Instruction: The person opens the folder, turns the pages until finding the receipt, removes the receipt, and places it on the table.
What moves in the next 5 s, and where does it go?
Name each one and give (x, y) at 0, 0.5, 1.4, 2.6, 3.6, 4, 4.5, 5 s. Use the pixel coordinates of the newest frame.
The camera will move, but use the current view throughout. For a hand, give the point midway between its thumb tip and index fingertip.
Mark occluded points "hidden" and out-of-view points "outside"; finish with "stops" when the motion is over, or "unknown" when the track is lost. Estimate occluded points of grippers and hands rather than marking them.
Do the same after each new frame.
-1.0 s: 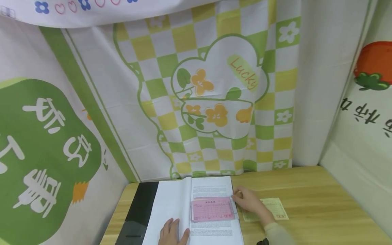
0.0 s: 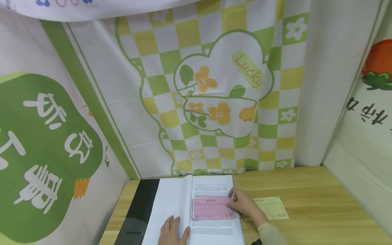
pink receipt: (214, 208) (214, 209) (213, 208) (218, 210) (228, 211) (236, 212) (242, 212) (255, 205)
right hand: (230, 200) (230, 200) (227, 198) (232, 198) (242, 198) (250, 200) (256, 200) (269, 196)

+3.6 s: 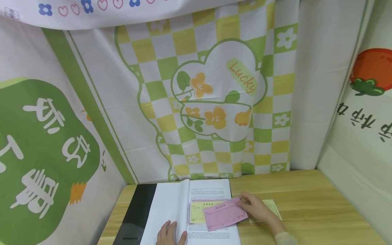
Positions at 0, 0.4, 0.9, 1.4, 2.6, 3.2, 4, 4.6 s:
pink receipt: (225, 214) (233, 216) (238, 215) (251, 209) (260, 211) stops
right hand: (239, 202) (246, 203) (252, 203) (265, 199) (275, 203) (276, 204) (269, 194) (239, 195)

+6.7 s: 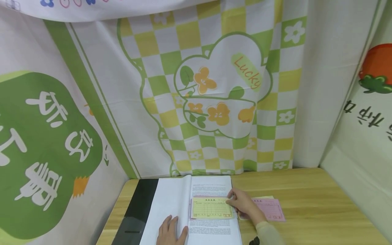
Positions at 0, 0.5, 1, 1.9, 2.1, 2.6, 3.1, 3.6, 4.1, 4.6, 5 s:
yellow receipt: (212, 208) (212, 207) (212, 207) (213, 208) (213, 208) (213, 207) (213, 206) (215, 203) (224, 201) (236, 199) (243, 202)
right hand: (230, 199) (230, 198) (229, 199) (229, 199) (230, 199) (229, 199) (229, 198) (231, 195) (240, 191) (251, 191) (259, 192)

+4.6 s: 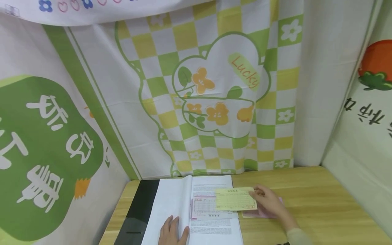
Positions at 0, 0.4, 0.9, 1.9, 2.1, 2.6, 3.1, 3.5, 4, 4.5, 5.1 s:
yellow receipt: (236, 199) (243, 202) (255, 200) (261, 206) stops
right hand: (252, 190) (260, 192) (272, 192) (278, 199) (278, 199) (277, 195) (272, 193) (254, 196) (239, 198) (236, 199) (235, 200)

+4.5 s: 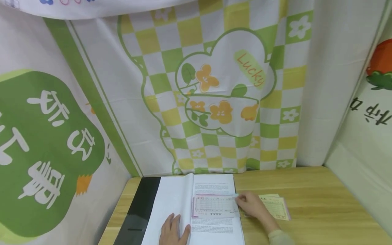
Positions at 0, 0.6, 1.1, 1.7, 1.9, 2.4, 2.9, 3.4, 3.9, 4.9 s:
white receipt: (216, 206) (216, 205) (214, 207) (211, 209) (211, 209) (212, 208) (214, 206) (217, 205) (220, 203) (244, 197)
right hand: (238, 198) (237, 199) (234, 199) (229, 201) (228, 201) (229, 198) (230, 193) (233, 192) (237, 188) (259, 187)

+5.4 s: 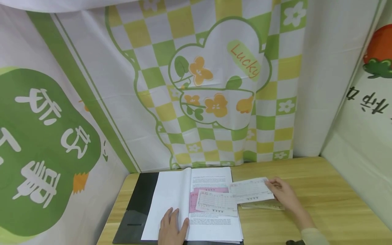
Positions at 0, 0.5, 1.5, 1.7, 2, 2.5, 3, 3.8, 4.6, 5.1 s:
white receipt: (251, 191) (263, 193) (269, 197) stops
right hand: (267, 182) (280, 185) (286, 188) (286, 188) (288, 188) (287, 187) (267, 187) (242, 193) (233, 195) (231, 196)

